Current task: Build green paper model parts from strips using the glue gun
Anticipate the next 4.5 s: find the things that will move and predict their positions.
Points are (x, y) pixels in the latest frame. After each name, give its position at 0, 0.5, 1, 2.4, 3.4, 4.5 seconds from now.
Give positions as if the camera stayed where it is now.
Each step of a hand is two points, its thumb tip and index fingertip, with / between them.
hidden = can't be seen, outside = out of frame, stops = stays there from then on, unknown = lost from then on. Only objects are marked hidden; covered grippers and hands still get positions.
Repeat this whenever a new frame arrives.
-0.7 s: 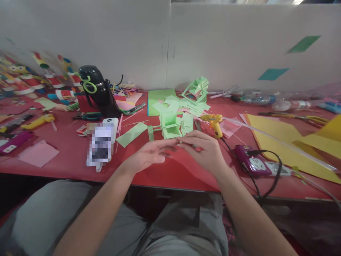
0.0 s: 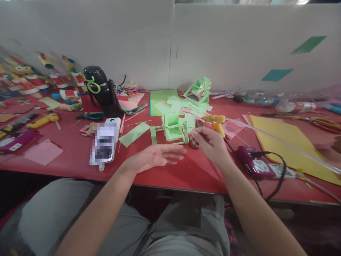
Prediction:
green paper model with frame and stick axle: (173, 130) (173, 130) (173, 130) (173, 130) (172, 130) (171, 121)
left hand: (167, 163)/(185, 148) (166, 159)/(183, 147) (167, 159)/(183, 147) (161, 135)/(158, 149) (154, 134)/(151, 136) (150, 132)/(148, 121)
right hand: (192, 132)/(191, 138) (200, 132)/(200, 132) (195, 120)/(191, 115) (198, 117)/(199, 124) (186, 128)/(187, 133) (184, 130)/(189, 135)

